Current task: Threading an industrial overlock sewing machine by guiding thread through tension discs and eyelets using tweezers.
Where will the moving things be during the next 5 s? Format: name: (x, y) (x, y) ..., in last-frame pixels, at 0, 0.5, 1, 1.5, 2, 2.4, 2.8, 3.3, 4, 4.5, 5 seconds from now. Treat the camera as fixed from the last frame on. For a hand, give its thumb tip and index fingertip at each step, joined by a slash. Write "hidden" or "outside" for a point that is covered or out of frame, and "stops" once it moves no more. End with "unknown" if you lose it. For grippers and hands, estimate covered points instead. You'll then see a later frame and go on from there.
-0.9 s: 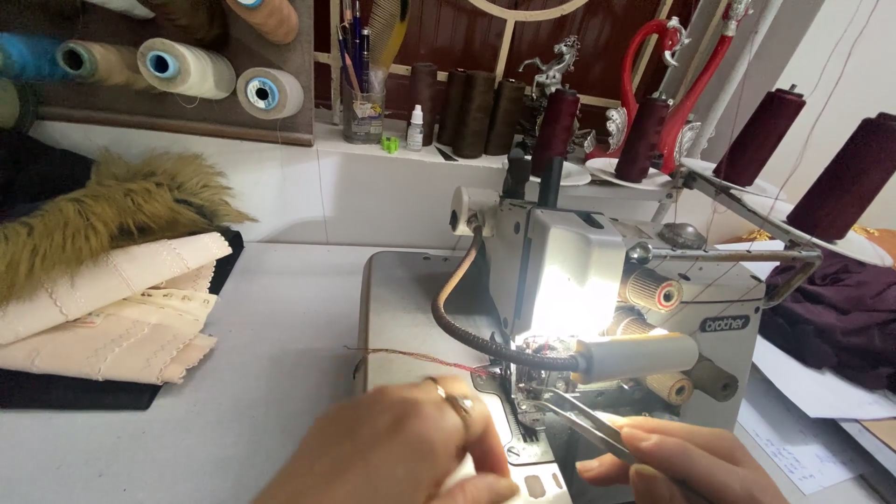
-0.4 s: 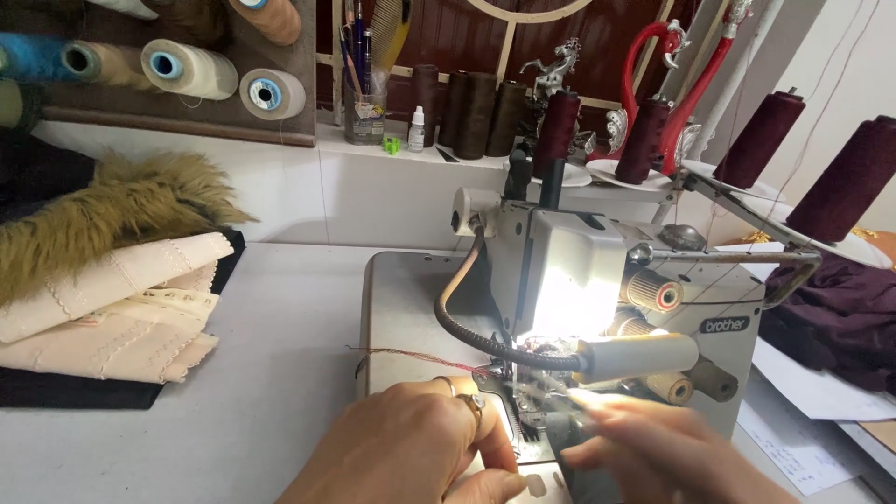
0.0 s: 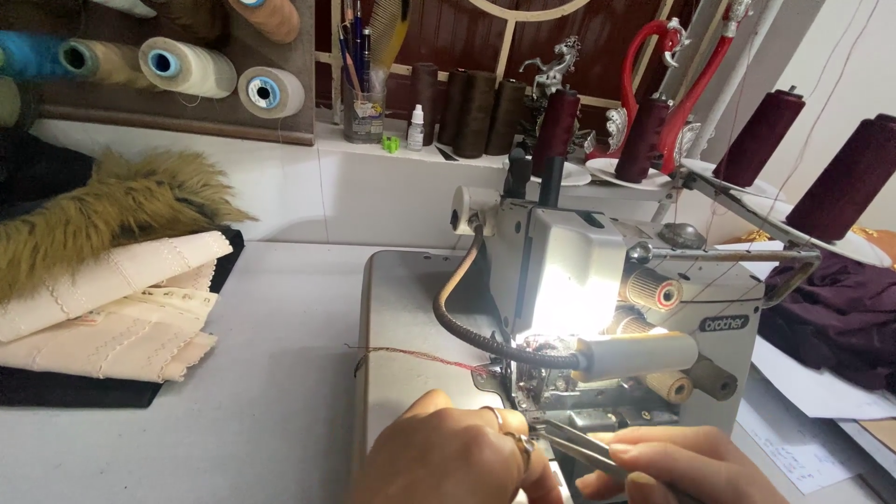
metal tweezers: (591, 449) (623, 450) (605, 435) (592, 420) (581, 411) (592, 416) (586, 416) (588, 420) (572, 414) (639, 436) outside
red thread strands: (417, 354) (417, 354) (417, 354) (443, 350) (469, 346) (468, 347) (464, 348) (464, 349) (463, 347) (467, 348) (470, 399)
left hand: outside outside (525, 450)/(516, 451) (409, 336)/(428, 340) (429, 327)/(426, 348) (432, 330)/(421, 349) (407, 342)/(403, 364) (405, 341)/(401, 368) (411, 336)/(410, 356) (458, 356)/(461, 313) (432, 395)/(422, 421)
right hand: (641, 487)/(620, 455) (678, 475)/(654, 456) (634, 451)/(615, 431) (637, 502)/(610, 427) (633, 492)/(592, 424) (630, 445)/(608, 411) (612, 500)/(589, 421) (620, 447)/(595, 426) (602, 424)/(574, 406) (699, 463)/(657, 440) outside

